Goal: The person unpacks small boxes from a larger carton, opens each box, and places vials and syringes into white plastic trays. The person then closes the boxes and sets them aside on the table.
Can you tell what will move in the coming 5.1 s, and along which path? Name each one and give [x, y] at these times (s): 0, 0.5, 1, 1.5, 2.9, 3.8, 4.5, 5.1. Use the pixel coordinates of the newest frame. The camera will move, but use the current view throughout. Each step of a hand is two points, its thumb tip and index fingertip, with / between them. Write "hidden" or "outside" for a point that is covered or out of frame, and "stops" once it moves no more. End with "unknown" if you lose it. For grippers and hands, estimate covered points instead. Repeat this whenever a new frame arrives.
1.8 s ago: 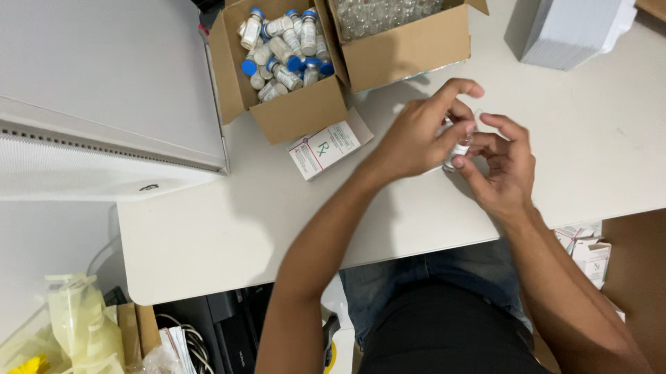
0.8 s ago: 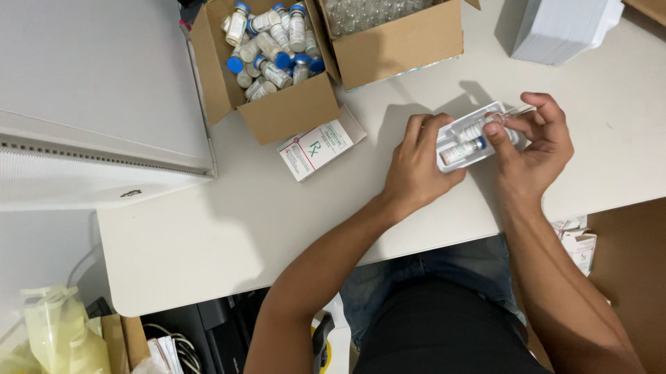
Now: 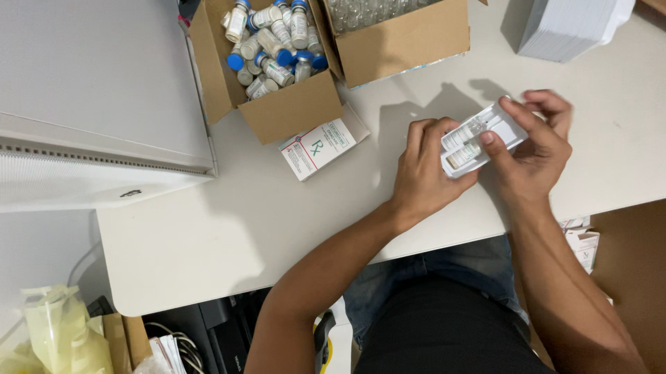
white plastic tray: [482, 139] [474, 137] [450, 141] [451, 135] [431, 100] stops
blue-capped vial: [464, 156] [469, 145] [449, 151] [451, 144] [437, 110] stops
clear glass ampoule: [466, 134] [463, 128] [442, 136] [438, 139] [420, 109] stops
stack of white plastic trays: [572, 25] [572, 25] [572, 25] [572, 25] [552, 32] [577, 29] [578, 27] [576, 34]
blue-capped vial: hidden hidden hidden hidden [264, 41] [354, 18] [489, 155] [477, 168]
left hand: [473, 167]/[452, 122] [464, 144]/[453, 113] [437, 138]/[427, 126] [430, 116]/[406, 134] [273, 48]/[268, 41] [362, 50]/[365, 34] [467, 191]/[481, 178] [528, 68]/[571, 44]
right hand: [480, 134]/[501, 107] [496, 121]/[520, 99] [464, 135]/[473, 114] [443, 154]/[452, 137] [551, 55]/[576, 31] [626, 42]/[638, 35] [625, 56]/[621, 47] [606, 69]/[597, 62]

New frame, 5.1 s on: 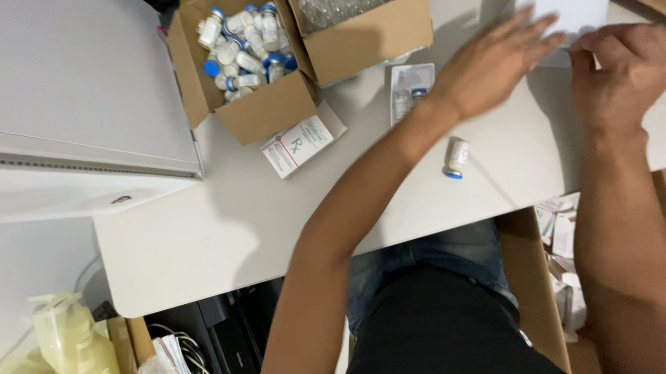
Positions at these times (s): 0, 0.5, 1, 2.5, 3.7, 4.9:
stack of white plastic trays: [562, 29] [561, 21] [546, 11] stops
white plastic tray: hidden [550, 56] [537, 93] [417, 130] [422, 134] [400, 163]
white plastic tray: hidden hidden [555, 100] [530, 72] stops
blue-capped vial: [456, 158] [456, 158] [456, 158] [458, 163] [415, 132] [396, 175]
left hand: [516, 63]/[558, 39] [539, 80]/[567, 4] [544, 136]/[536, 58] [391, 105]/[427, 91] [393, 126]/[418, 127] [386, 164]/[393, 141]
right hand: [593, 64]/[584, 57] [594, 88]/[590, 81] [553, 108]/[570, 98] [476, 175]/[465, 159] [436, 133]/[446, 97] outside

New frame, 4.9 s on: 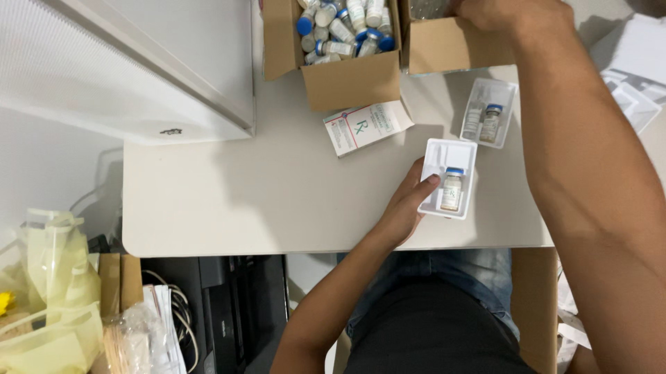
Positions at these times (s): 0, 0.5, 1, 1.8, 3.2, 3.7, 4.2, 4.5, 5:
white plastic tray: [488, 113] [488, 113] [488, 113] [488, 113] [519, 99] [515, 95] stops
small white Rx box: [364, 126] [364, 126] [364, 126] [364, 126] [364, 126] [365, 130] [381, 181] [404, 195] [407, 168]
white plastic tray: [447, 179] [450, 179] [456, 182] [459, 188] [465, 119] [465, 111] [453, 160] [450, 171] [474, 168]
blue-capped vial: [452, 189] [453, 190] [458, 195] [460, 200] [469, 130] [470, 116] [451, 158] [440, 183] [467, 173]
clear glass ampoule: hidden [542, 94] [457, 186] [445, 187] [451, 120] [452, 112] [439, 145] [432, 165] [463, 156]
left hand: [436, 176]/[442, 155] [424, 178]/[440, 152] [439, 188]/[443, 155] [445, 196]/[446, 161] [462, 129]/[436, 110] [412, 151]/[396, 120] [388, 207]/[375, 160] [406, 223]/[398, 168] [444, 204]/[443, 139]
right hand: [448, 9]/[454, 3] [596, 45]/[579, 49] [472, 152]/[468, 150] [458, 158]/[477, 128] [522, 144]/[506, 102] [495, 162]/[460, 123] [443, 202]/[433, 160] [448, 204]/[439, 157] [480, 188]/[480, 150]

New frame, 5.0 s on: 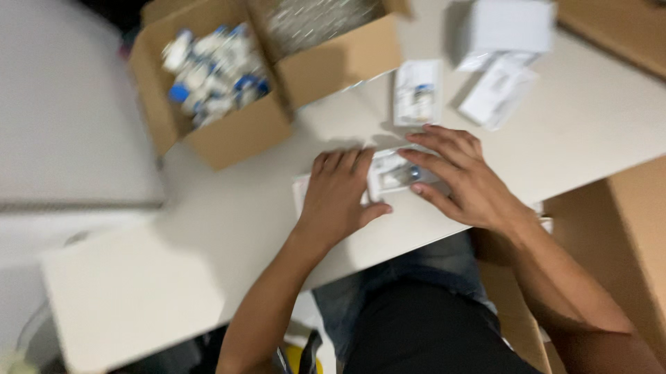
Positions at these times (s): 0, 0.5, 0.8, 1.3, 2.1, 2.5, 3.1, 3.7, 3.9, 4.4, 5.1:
small white Rx box: [331, 191] [340, 192] [357, 181] [336, 191] [345, 194] [342, 195] [340, 195] [363, 202] [369, 183] [374, 194] [372, 189]
white plastic tray: [406, 171] [421, 166] [421, 166] [421, 166] [428, 172] [418, 171] [418, 169] [408, 192] [431, 177] [417, 195] [412, 185]
clear glass ampoule: [393, 162] [411, 160] [411, 160] [411, 160] hidden hidden hidden hidden hidden hidden hidden
folded paper leaflet: hidden hidden hidden outside [423, 176] [415, 173] [414, 171] [406, 195] [432, 179] [417, 194] [413, 182]
left hand: [387, 211]/[371, 150] [396, 197]/[384, 154] [388, 196]/[375, 153] [380, 204]/[378, 163] [400, 206]/[390, 159] [397, 202]/[397, 168] [399, 214]/[381, 148] [395, 230]/[380, 198] [397, 212]/[385, 156] [396, 223]/[395, 167] [397, 217]/[393, 162]
right hand: [414, 191]/[406, 155] outside outside outside [446, 164]/[442, 143] [435, 164]/[439, 149] [427, 198]/[407, 163] [417, 215]/[396, 182] [435, 208]/[418, 173] [421, 221]/[405, 188] [420, 186]/[417, 159]

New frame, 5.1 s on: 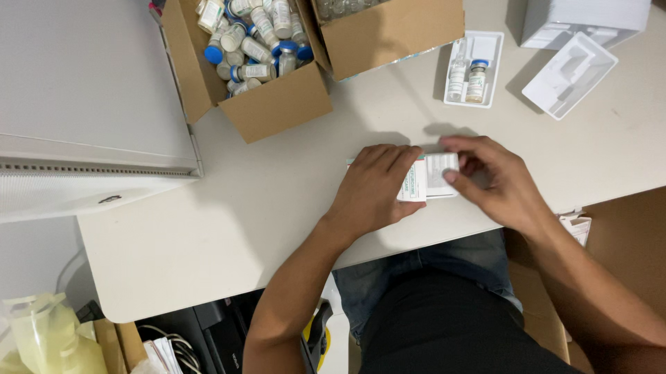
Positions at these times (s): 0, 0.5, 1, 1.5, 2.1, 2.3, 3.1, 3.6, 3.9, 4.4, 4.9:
small white Rx box: [395, 179] [397, 179] [406, 171] [410, 174] [411, 171] [412, 171] [405, 166] [406, 161] [431, 142] [284, 188] [140, 222]
left hand: [420, 207]/[420, 150] [422, 204]/[423, 153] [430, 194]/[415, 140] [435, 200]/[420, 146] [441, 190]/[417, 148] [441, 188]/[417, 148] [434, 177]/[413, 141] [427, 196]/[411, 132] [427, 199]/[415, 146] [298, 223]/[277, 201] [161, 250]/[132, 235]
right hand: [447, 176]/[446, 146] [428, 181]/[443, 156] [434, 175]/[448, 151] [437, 180]/[452, 157] [440, 172]/[449, 161] [442, 173]/[451, 164] [434, 178]/[437, 171] [432, 159]/[426, 147] [451, 145]/[453, 122] [333, 217]/[294, 189] [185, 236]/[158, 219]

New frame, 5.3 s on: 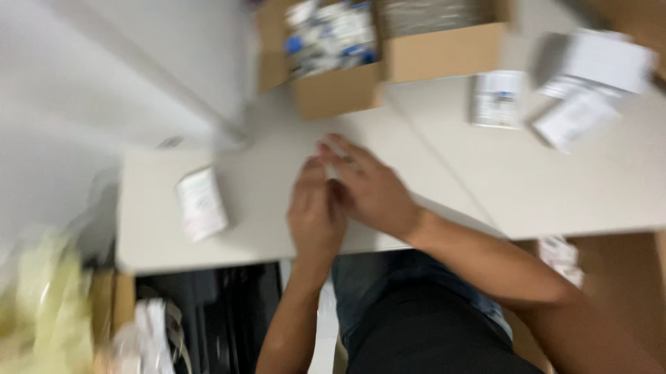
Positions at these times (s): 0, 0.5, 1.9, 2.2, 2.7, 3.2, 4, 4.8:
white plastic tray: [498, 100] [498, 100] [487, 144] [484, 147] [486, 151] [484, 150] [449, 136] [449, 136]
blue-capped vial: [505, 108] [505, 108] [495, 148] [486, 151] [488, 154] hidden hidden hidden
clear glass ampoule: [488, 105] [488, 105] [492, 134] [489, 136] [489, 138] hidden hidden hidden
white plastic tray: [574, 118] [561, 125] [596, 107] stops
folded paper leaflet: hidden outside outside outside [614, 111] [495, 148] [452, 135] [452, 135]
left hand: [332, 186]/[322, 160] [535, 179]/[563, 147] [489, 167]/[479, 118] [487, 166]/[477, 123] [488, 170]/[479, 125] [491, 174]/[489, 119] [652, 269]/[658, 261] [573, 268]/[581, 252]
right hand: [339, 191]/[323, 149] [560, 168]/[577, 141] [517, 127]/[514, 109] outside outside [502, 174]/[501, 153] [625, 240]/[634, 244] [548, 275]/[573, 266]

